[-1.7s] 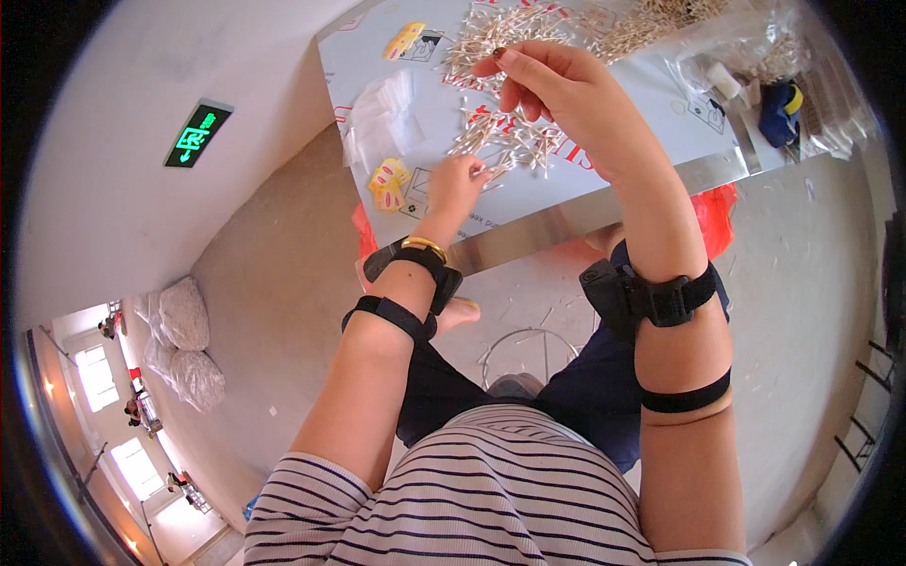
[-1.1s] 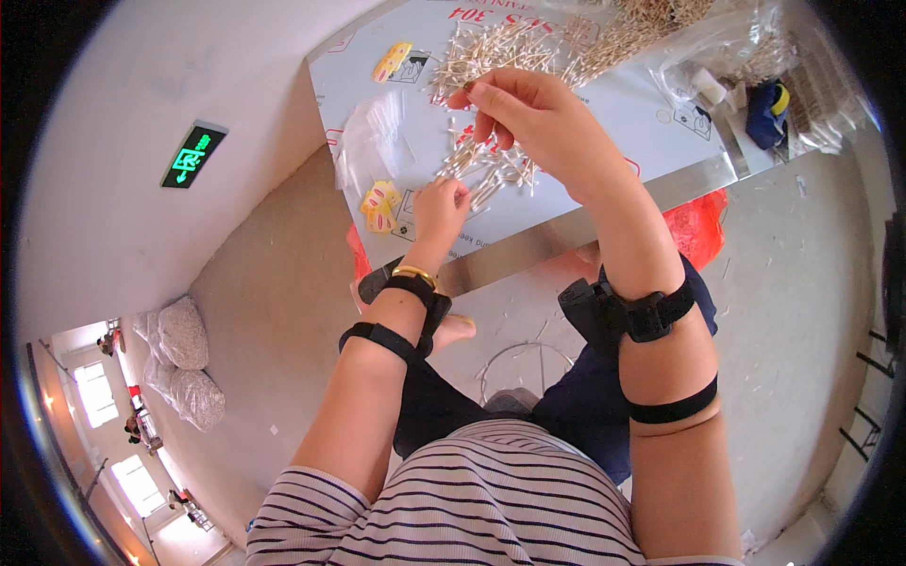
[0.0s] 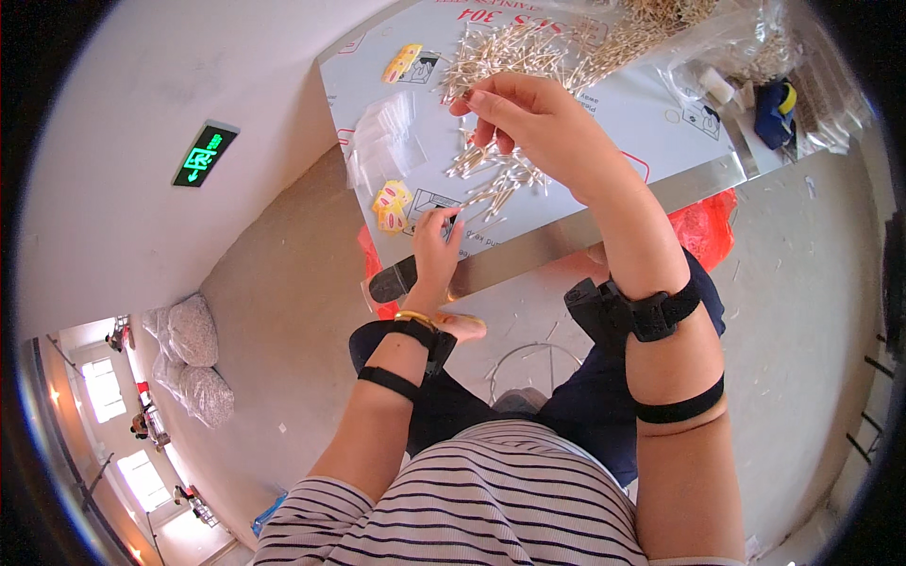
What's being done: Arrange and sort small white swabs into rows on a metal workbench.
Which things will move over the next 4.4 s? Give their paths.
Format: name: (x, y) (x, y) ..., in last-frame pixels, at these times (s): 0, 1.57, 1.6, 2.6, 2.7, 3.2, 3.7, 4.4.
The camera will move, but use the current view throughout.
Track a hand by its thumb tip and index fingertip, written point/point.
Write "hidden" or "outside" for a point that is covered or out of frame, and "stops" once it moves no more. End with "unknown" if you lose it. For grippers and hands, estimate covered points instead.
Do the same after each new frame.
left hand: (462, 223)/(457, 213) (462, 193)/(460, 192) (461, 193)/(459, 192) (483, 200)/(480, 196) (483, 198)/(479, 196) (487, 204)/(485, 199) (498, 206)/(493, 197) (490, 217)/(489, 205)
right hand: (472, 100)/(460, 117) (469, 103)/(457, 118) (469, 104)/(457, 119) (461, 116)/(452, 129) (462, 116)/(453, 129) (458, 115)/(452, 128) stops

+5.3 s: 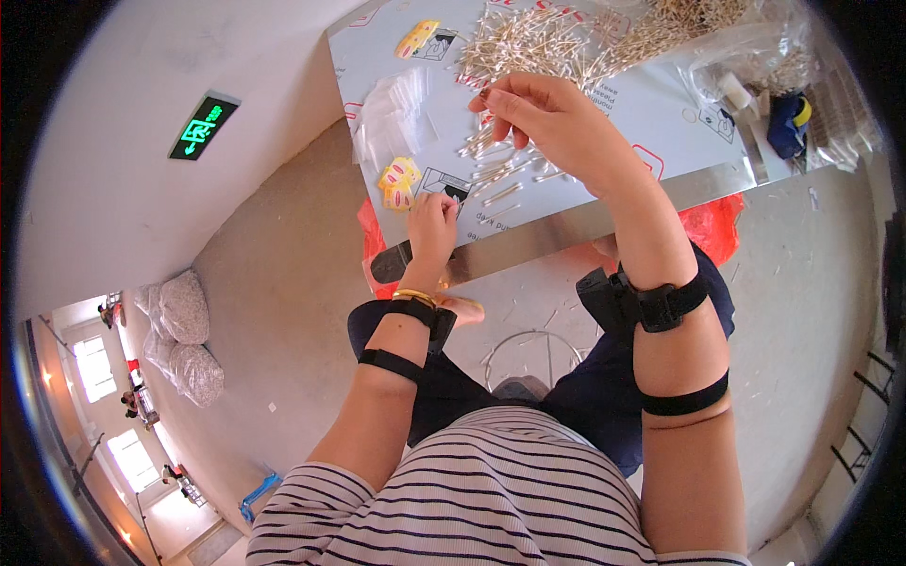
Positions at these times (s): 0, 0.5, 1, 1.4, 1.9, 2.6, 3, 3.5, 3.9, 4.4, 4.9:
left hand: (454, 208)/(450, 206) (452, 205)/(451, 201) (478, 199)/(475, 189) (494, 171)/(494, 158) (495, 174)/(492, 169) (493, 170)/(489, 168) (501, 152)/(496, 139) (505, 150)/(498, 143) (485, 167)/(483, 165) stops

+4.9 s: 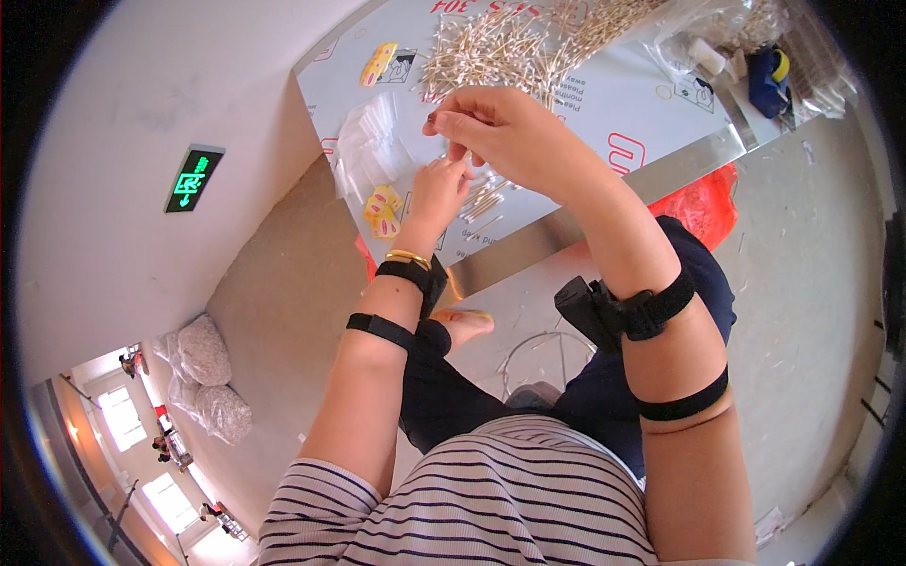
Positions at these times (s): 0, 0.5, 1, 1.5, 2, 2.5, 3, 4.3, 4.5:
left hand: (464, 181)/(463, 177) (469, 191)/(465, 185) (497, 210)/(475, 175) (504, 220)/(471, 180) (501, 217)/(470, 178) (497, 217)/(470, 182) (495, 224)/(471, 189) (509, 206)/(493, 181) (502, 176)/(496, 169)

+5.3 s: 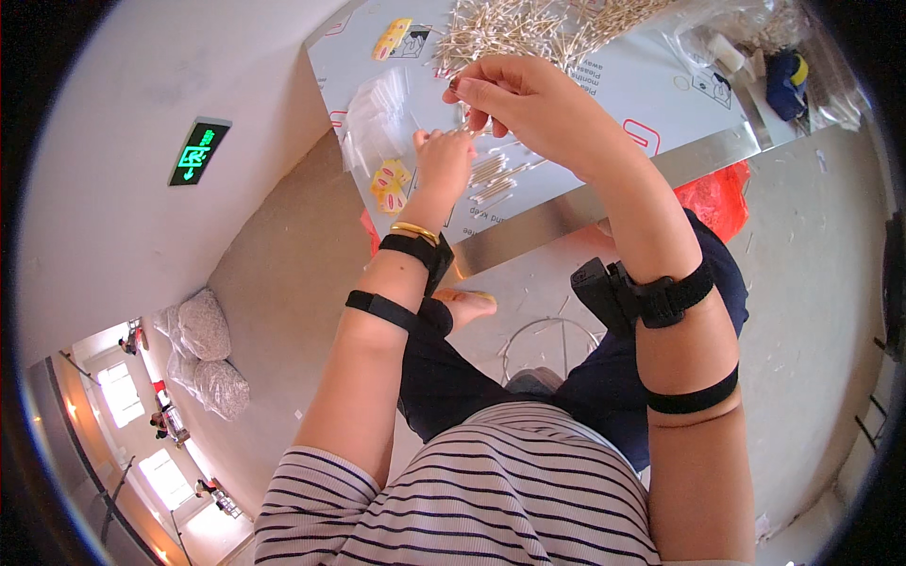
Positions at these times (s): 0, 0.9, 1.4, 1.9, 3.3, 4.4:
left hand: (472, 159)/(469, 150) (496, 130)/(490, 122) (497, 127)/(498, 118) (650, 164)/(654, 148) (501, 232)/(496, 231) (496, 217)/(492, 207)
right hand: (460, 91)/(456, 103) (455, 90)/(452, 103) (463, 94)/(458, 107) (442, 88)/(448, 100) (495, 44)/(479, 60) (479, 59)/(461, 76)

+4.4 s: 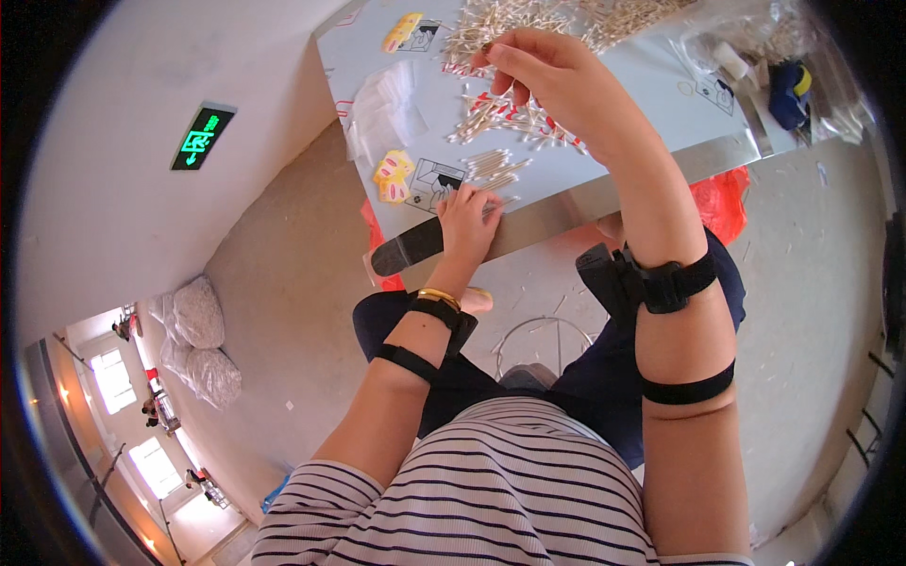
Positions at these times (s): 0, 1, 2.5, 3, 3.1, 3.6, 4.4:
left hand: (498, 211)/(495, 201) (498, 207)/(484, 190) (488, 208)/(454, 177) (504, 213)/(462, 174) (505, 212)/(462, 174) (506, 211)/(463, 172) (513, 217)/(480, 172)
right hand: (492, 52)/(474, 67) (492, 56)/(476, 71) (543, 141)/(547, 140) (548, 190)/(536, 157) (544, 192)/(533, 159) (531, 169)/(527, 151) (528, 151)/(532, 149)

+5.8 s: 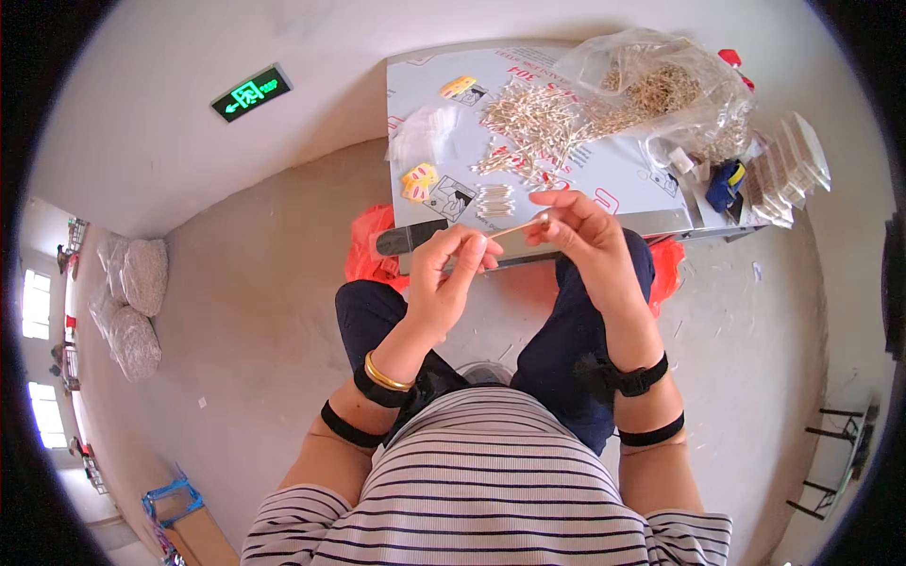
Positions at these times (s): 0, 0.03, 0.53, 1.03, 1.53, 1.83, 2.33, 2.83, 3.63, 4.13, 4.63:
left hand: (480, 239)/(491, 252) (482, 240)/(493, 254) (497, 254)/(500, 245) (486, 208)/(485, 206) (492, 177)/(488, 174) (493, 175)/(489, 172) (485, 174)/(483, 173) (488, 173)/(484, 173) (476, 183)/(482, 179) (479, 179)/(478, 177) (473, 179)/(472, 176)
right hand: (550, 215)/(539, 209) (552, 218)/(540, 211) (707, 251)/(712, 247) (708, 96)/(700, 85) (597, 75)/(585, 72) (587, 70)/(572, 67) (577, 67)/(567, 68) (578, 66)/(566, 66) (567, 67)/(554, 68) stops

